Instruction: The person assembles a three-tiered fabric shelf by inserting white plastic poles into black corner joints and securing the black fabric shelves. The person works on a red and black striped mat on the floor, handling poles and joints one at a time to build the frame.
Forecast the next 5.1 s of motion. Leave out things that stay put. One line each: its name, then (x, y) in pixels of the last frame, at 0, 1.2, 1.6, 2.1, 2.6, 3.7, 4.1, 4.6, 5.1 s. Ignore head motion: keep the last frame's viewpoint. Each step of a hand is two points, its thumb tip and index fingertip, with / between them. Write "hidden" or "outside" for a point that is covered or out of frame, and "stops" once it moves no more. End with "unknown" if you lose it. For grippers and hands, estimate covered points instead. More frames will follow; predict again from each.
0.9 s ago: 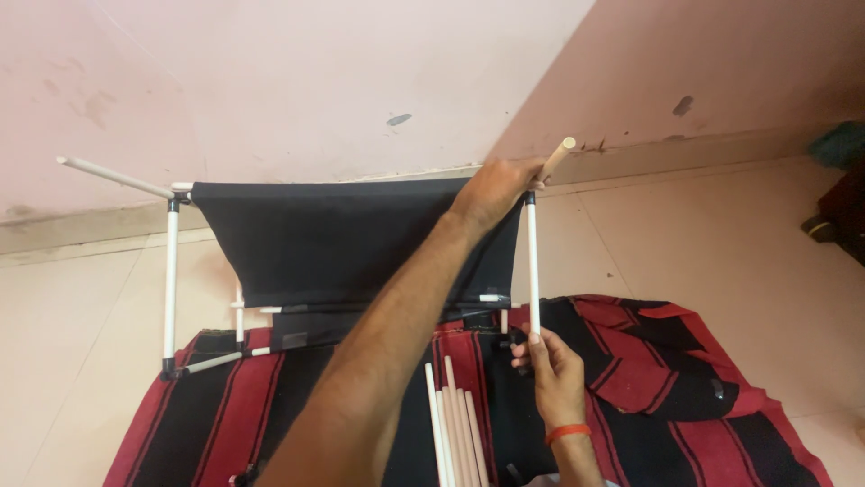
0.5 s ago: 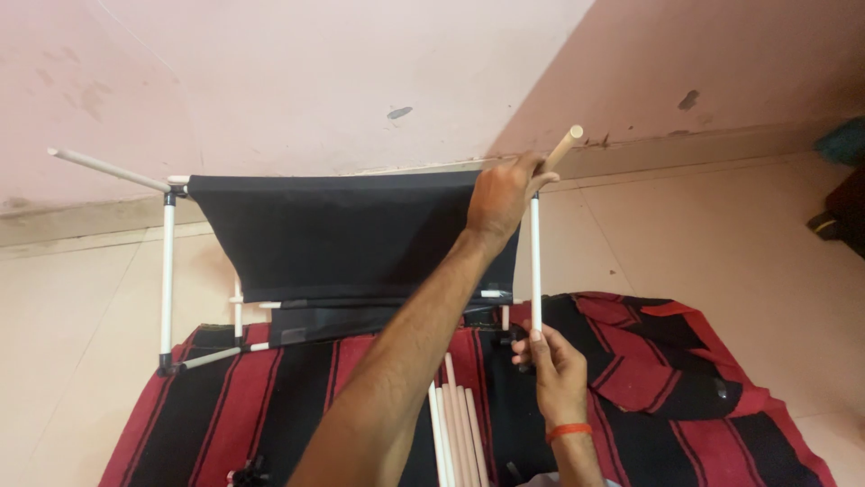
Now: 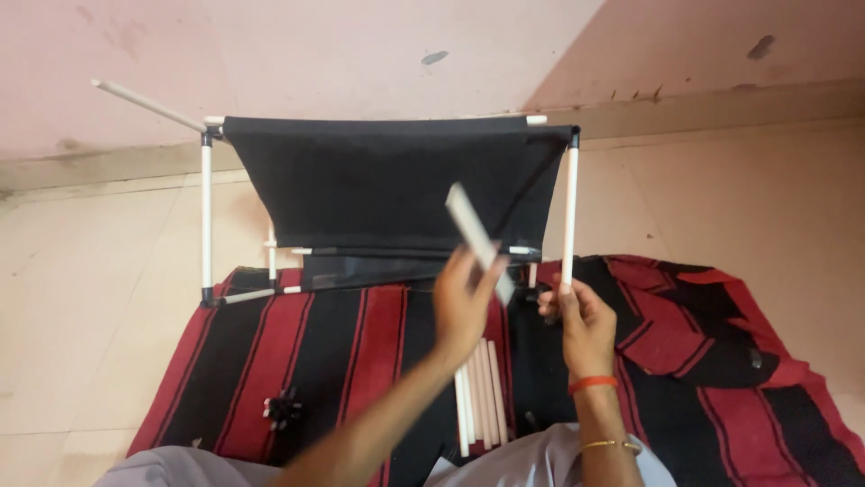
short white plastic pole: (480, 243) (471, 394) (474, 397) stops
left hand: (503, 262)/(495, 247) (487, 361)/(470, 335) (484, 370)/(477, 344) (484, 371)/(478, 345) (484, 369)/(480, 344) (502, 360)/(501, 351) (450, 329)/(457, 305) (477, 357)/(479, 336) (480, 362)/(480, 347)

